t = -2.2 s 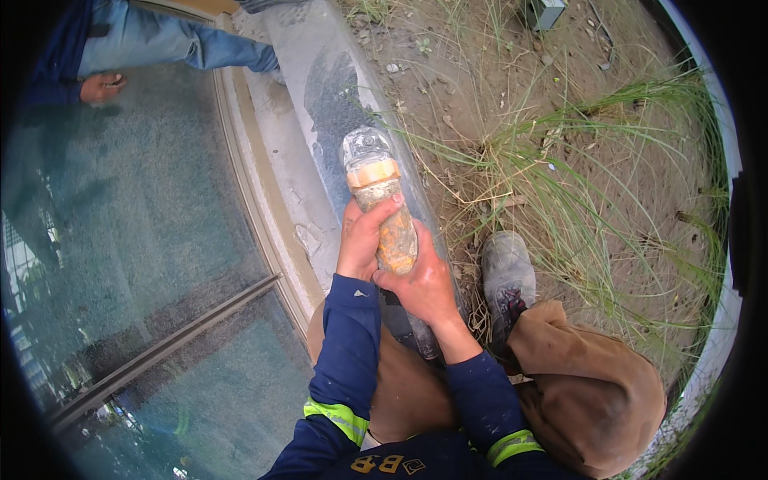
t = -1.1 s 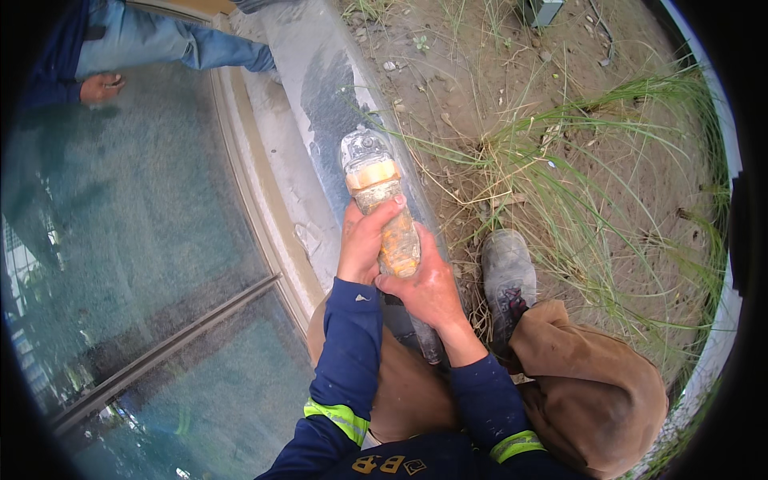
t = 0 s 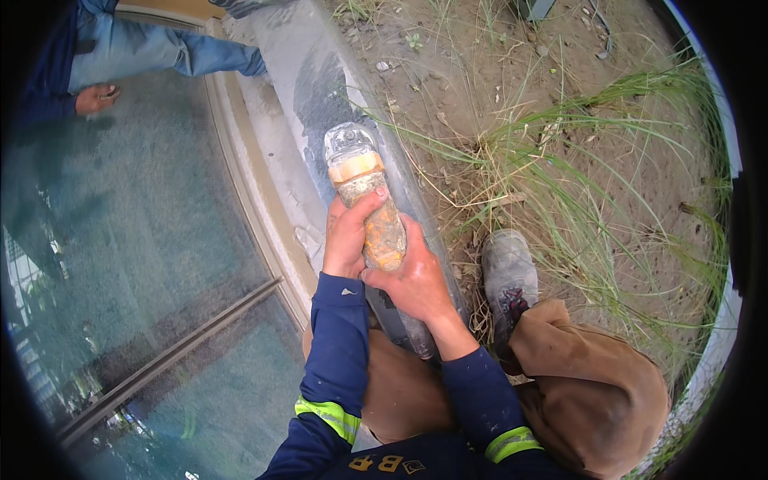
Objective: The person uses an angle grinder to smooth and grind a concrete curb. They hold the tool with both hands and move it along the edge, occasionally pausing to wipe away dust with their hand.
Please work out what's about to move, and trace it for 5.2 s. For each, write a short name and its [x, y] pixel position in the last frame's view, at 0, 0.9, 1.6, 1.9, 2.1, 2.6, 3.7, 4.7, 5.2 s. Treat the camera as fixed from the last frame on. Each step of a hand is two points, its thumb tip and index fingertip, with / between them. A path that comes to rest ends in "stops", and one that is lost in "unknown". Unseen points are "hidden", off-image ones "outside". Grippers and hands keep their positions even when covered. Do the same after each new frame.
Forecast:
dusty orange angle grinder: [365, 194] [359, 177] [363, 174] [363, 172] [362, 174] [365, 180] [373, 200] [378, 209] [376, 201]
left hand: [381, 190]/[381, 180] [373, 171]/[373, 162] [376, 167]/[376, 157] [378, 167]/[377, 157] [376, 167]/[376, 158] [374, 173]/[377, 169] [386, 195]/[384, 187] [391, 205]/[389, 196] [391, 196]/[389, 188]
right hand: [370, 271]/[404, 214] [366, 253]/[397, 195] [370, 249]/[399, 190] [370, 248]/[401, 190] [370, 250]/[401, 192] [367, 255]/[401, 198] [379, 275]/[407, 218] [383, 286]/[412, 229] [388, 280]/[414, 220]

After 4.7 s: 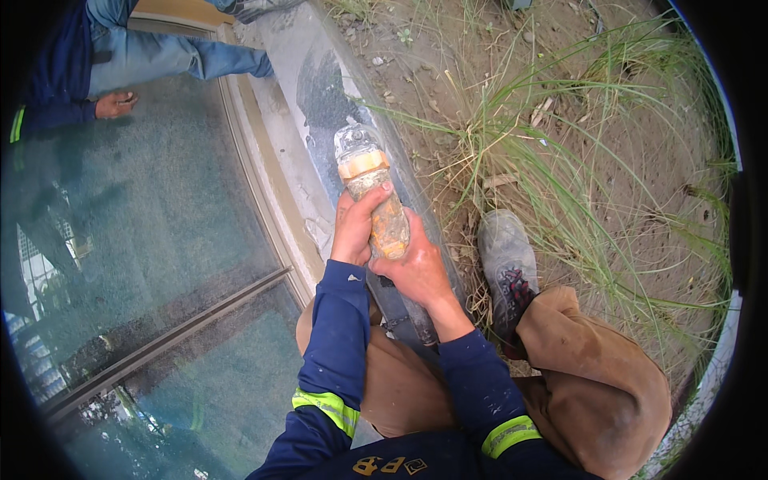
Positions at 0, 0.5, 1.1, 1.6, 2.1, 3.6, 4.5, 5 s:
dusty orange angle grinder: [372, 190] [369, 182] [363, 184] [363, 195] [374, 194] [366, 180] [362, 175] [290, 243]
left hand: [383, 185]/[383, 178] [382, 176]/[383, 170] [375, 178]/[377, 174] [376, 187]/[377, 183] [383, 190]/[384, 184] [376, 175]/[378, 173] [369, 167]/[374, 167] [257, 227]/[277, 207]
right hand: [377, 262]/[406, 209] [380, 256]/[407, 200] [374, 255]/[399, 201] [375, 265]/[399, 211] [379, 266]/[407, 212] [373, 253]/[400, 199] [368, 247]/[398, 192] [397, 191]/[429, 157]

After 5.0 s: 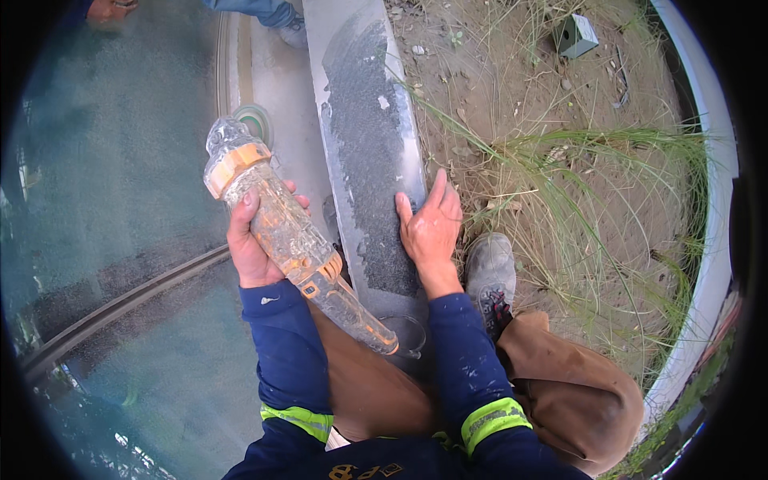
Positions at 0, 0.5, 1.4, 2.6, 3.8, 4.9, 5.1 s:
dusty orange angle grinder: [281, 223] [282, 216] [285, 222] [409, 319] [406, 225] [400, 176] [399, 179]
left hand: [247, 196]/[272, 176] [247, 200]/[281, 179] [249, 205]/[280, 181] [417, 333]/[419, 308] [420, 225]/[418, 211] [409, 173]/[406, 166] [408, 174]/[405, 168]
right hand: [402, 191]/[445, 165] [383, 49]/[410, 20] [457, 140]/[465, 138] [399, 374]/[446, 330] [397, 284]/[426, 234] [387, 236]/[419, 188] [386, 238]/[418, 189]

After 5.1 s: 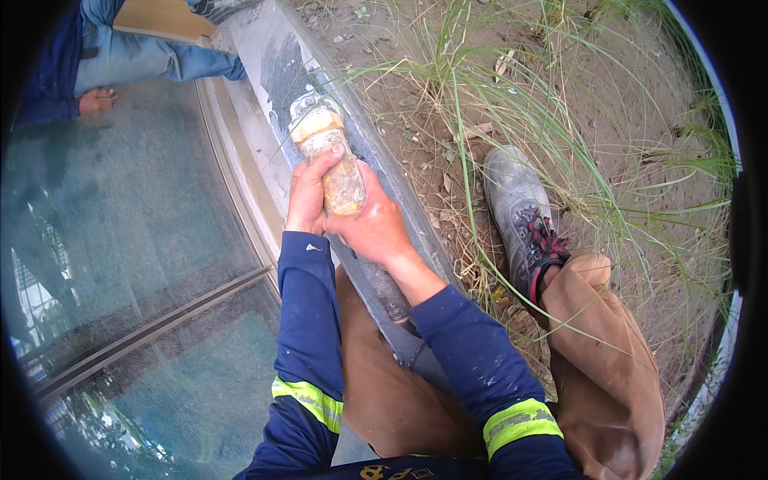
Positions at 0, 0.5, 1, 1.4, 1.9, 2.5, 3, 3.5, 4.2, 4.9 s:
dusty orange angle grinder: [330, 157] [328, 160] [333, 156] [339, 157] [338, 158] [315, 262] [448, 289] [457, 283] [463, 297] [449, 292]
left hand: [335, 149]/[340, 145] [336, 150]/[341, 146] [339, 146]/[344, 142] [345, 147]/[350, 143] [343, 150]/[349, 146] [320, 263]/[326, 244] [465, 300]/[459, 269] [470, 307]/[462, 262] [484, 311]/[468, 274] [470, 301]/[461, 274]
right hand: [331, 219]/[361, 160] [336, 221]/[365, 164] [336, 219]/[367, 162] [343, 222]/[371, 165] [343, 226]/[373, 167] [340, 324]/[350, 253] [448, 352]/[478, 293] [456, 346]/[494, 287] [455, 360]/[496, 303] [440, 359]/[475, 301]

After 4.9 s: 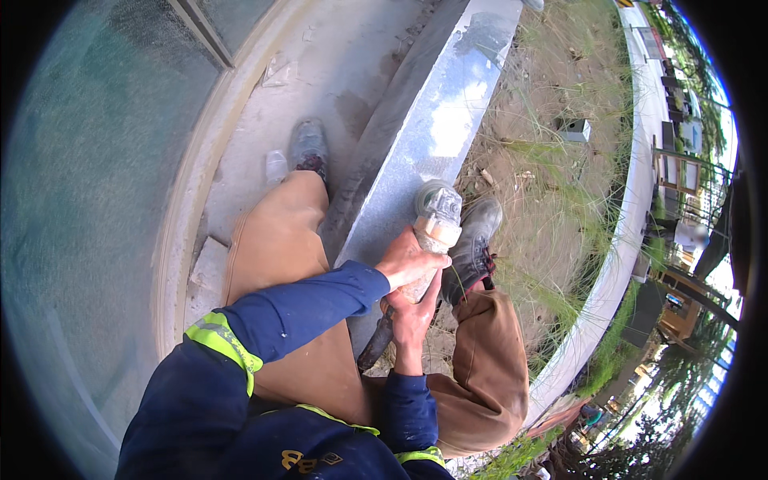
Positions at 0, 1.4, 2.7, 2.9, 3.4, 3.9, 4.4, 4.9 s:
dusty orange angle grinder: [431, 242] [431, 244] [425, 254] [410, 226] [415, 241] [413, 250] [411, 247] [404, 232]
left hand: [443, 259]/[436, 238] [447, 252]/[443, 239] [445, 258]/[439, 246] [431, 235]/[427, 224] [436, 251]/[429, 238] [437, 257]/[433, 246] [433, 252]/[429, 244] [431, 237]/[427, 231]
right hand: [389, 287]/[441, 262] [391, 281]/[439, 255] [374, 308]/[420, 283] [367, 297]/[413, 263] [375, 312]/[420, 277] [368, 327]/[407, 297] [369, 324]/[414, 294] [369, 315]/[413, 283]

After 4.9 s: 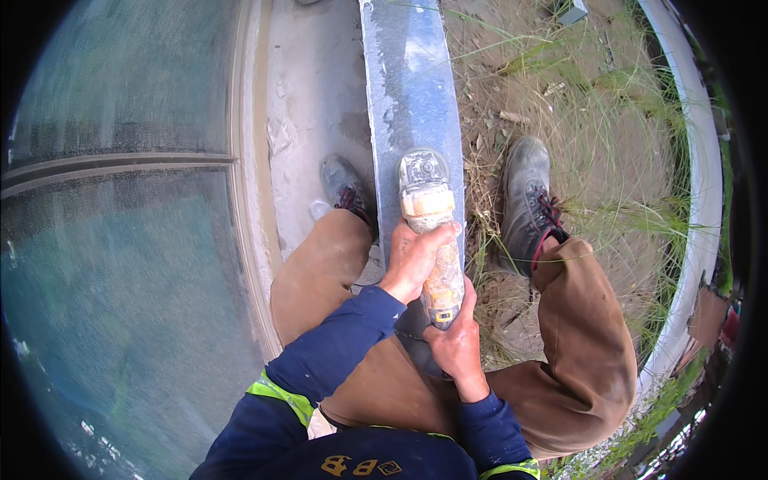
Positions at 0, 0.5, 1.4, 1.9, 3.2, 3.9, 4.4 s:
dusty orange angle grinder: [431, 232] [429, 228] [445, 232] [437, 235] [423, 217] [462, 237] [416, 212]
left hand: [455, 225]/[452, 219] [452, 224]/[449, 214] [466, 226]/[465, 220] [460, 234]/[458, 225] [442, 211]/[439, 203] [486, 236]/[480, 226] [436, 206]/[434, 200]
right hand: [433, 327]/[469, 276] [432, 323]/[466, 272] [435, 323]/[476, 277] [432, 327]/[470, 282] [426, 312]/[462, 264] [452, 326]/[490, 285] [424, 306]/[460, 256]

